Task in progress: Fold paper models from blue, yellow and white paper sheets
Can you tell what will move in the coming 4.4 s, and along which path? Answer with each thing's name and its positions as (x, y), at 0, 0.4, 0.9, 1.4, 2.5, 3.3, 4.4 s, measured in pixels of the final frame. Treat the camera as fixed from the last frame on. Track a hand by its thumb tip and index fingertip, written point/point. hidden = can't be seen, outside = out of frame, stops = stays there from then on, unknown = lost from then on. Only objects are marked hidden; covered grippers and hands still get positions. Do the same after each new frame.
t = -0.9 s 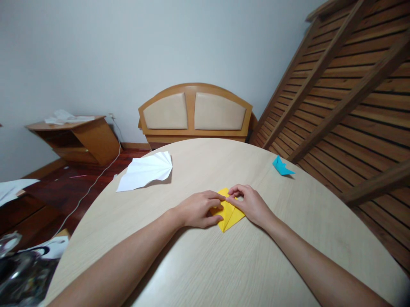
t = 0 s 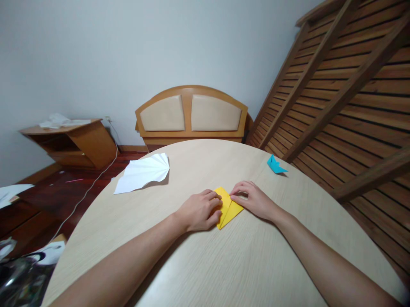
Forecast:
yellow origami paper: (227, 208) (227, 208) (226, 207) (223, 204) (213, 200) (211, 201) (214, 201)
left hand: (221, 212)/(222, 211) (224, 214)/(221, 210) (218, 209)/(221, 208) (218, 209)/(218, 205) (209, 200)/(211, 194) (209, 198)/(209, 200) unknown
right hand: (231, 196)/(231, 197) (230, 195)/(232, 197) (227, 198)/(228, 193) (226, 206)/(222, 193) (221, 205)/(216, 201) (220, 205)/(215, 203) (231, 210)/(222, 204)

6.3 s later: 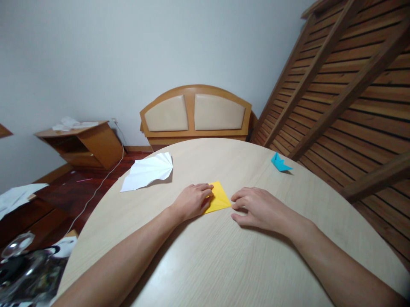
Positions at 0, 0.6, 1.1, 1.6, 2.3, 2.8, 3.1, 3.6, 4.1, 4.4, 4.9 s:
left hand: (210, 200)/(213, 199) (208, 197)/(208, 184) (215, 202)/(218, 201) (214, 201)/(217, 198) (211, 194)/(211, 194) (218, 207)/(212, 194) (221, 217)/(215, 195) (222, 215)/(221, 188) (216, 200)/(218, 187) (216, 196)/(216, 192) (215, 196)/(216, 191)
right hand: (234, 212)/(238, 215) (214, 223)/(212, 197) (224, 205)/(220, 204) (223, 202)/(218, 187) (223, 205)/(216, 194) (225, 213)/(216, 193) (226, 214)/(215, 195) (223, 208)/(216, 190) (222, 202)/(218, 187) (223, 200)/(220, 190) (226, 200)/(222, 190)

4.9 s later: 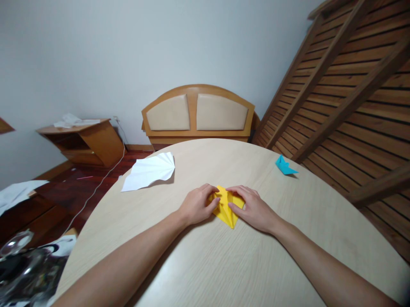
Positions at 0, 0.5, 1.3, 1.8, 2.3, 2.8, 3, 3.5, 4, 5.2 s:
yellow origami paper: (225, 206) (226, 206) (228, 209) (227, 210) (224, 212) (226, 213) (227, 214) (234, 217) (234, 218) (228, 211)
left hand: (219, 199)/(219, 194) (212, 204)/(219, 198) (220, 200)/(219, 200) (216, 200)/(219, 197) (214, 195)/(216, 196) (218, 194)/(219, 200) (217, 196)/(219, 192) (219, 203)/(223, 198) (224, 199)/(226, 201) (218, 195)/(217, 187)
right hand: (229, 203)/(225, 193) (240, 205)/(232, 204) (238, 197)/(235, 199) (237, 197)/(233, 194) (232, 201)/(232, 202) (230, 194)/(237, 205) (231, 192)/(238, 205) (233, 192)/(231, 193) (233, 190)/(228, 185) (228, 202)/(225, 203)

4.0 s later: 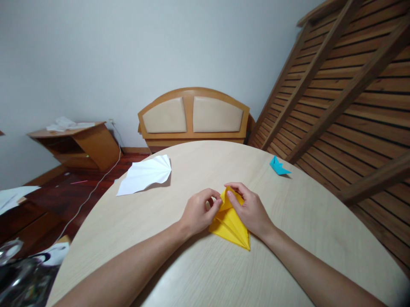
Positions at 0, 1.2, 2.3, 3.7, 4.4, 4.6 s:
yellow origami paper: (229, 219) (224, 212) (231, 216) (227, 214) (230, 219) (231, 219)
left hand: (219, 201)/(222, 202) (214, 197)/(213, 189) (219, 200)/(225, 203) (212, 196)/(213, 198) (218, 202)/(221, 205) (219, 204)/(221, 206)
right hand: (228, 191)/(224, 187) (224, 203)/(221, 204) (228, 191)/(228, 195) (233, 186)/(233, 185) (232, 187)/(230, 184) (233, 186)/(233, 179)

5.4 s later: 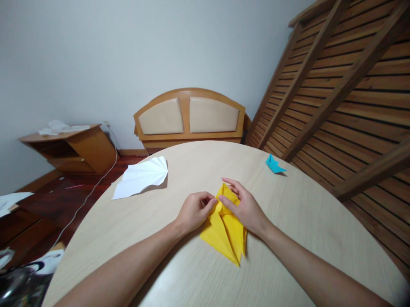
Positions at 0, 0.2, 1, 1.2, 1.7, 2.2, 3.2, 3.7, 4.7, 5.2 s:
yellow origami paper: (226, 224) (222, 217) (224, 218) (224, 218) (226, 220) (222, 220) (226, 223) (227, 224) (218, 211) (221, 199)
left hand: (216, 200)/(217, 205) (210, 195)/(212, 201) (212, 202)/(210, 204) (211, 202)/(208, 204) (214, 205)/(212, 208) (211, 198)/(209, 196) (206, 190)/(207, 190) (209, 190)/(208, 189) (201, 187)/(200, 187) (218, 212)/(221, 195)
right hand: (219, 195)/(221, 179) (214, 209)/(225, 176) (225, 198)/(222, 198) (228, 202)/(220, 195) (230, 201)/(223, 198) (218, 203)/(217, 200) (222, 197)/(219, 192) (220, 199)/(218, 198) (218, 217)/(211, 200) (226, 207)/(213, 199)

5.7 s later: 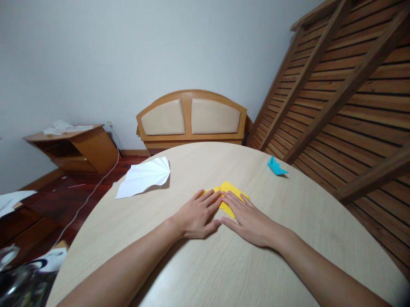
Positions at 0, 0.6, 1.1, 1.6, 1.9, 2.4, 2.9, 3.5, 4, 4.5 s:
yellow origami paper: (225, 200) (224, 200) (225, 200) (220, 204) (222, 206) (221, 198) (222, 192) (222, 190) (224, 185) (225, 185)
left hand: (221, 224)/(227, 201) (224, 226)/(231, 215) (221, 214)/(227, 209) (209, 203)/(221, 195) (212, 206)/(219, 202) (214, 206)/(218, 203) (210, 197)/(212, 198) (207, 193)/(208, 192) (209, 196)/(210, 193) (206, 194)/(209, 196)
right hand: (221, 218)/(218, 198) (228, 205)/(218, 195) (226, 205)/(219, 194) (237, 210)/(216, 198) (235, 214)/(218, 199) (235, 201)/(224, 202) (234, 193)/(228, 190) (235, 190)/(232, 184) stops

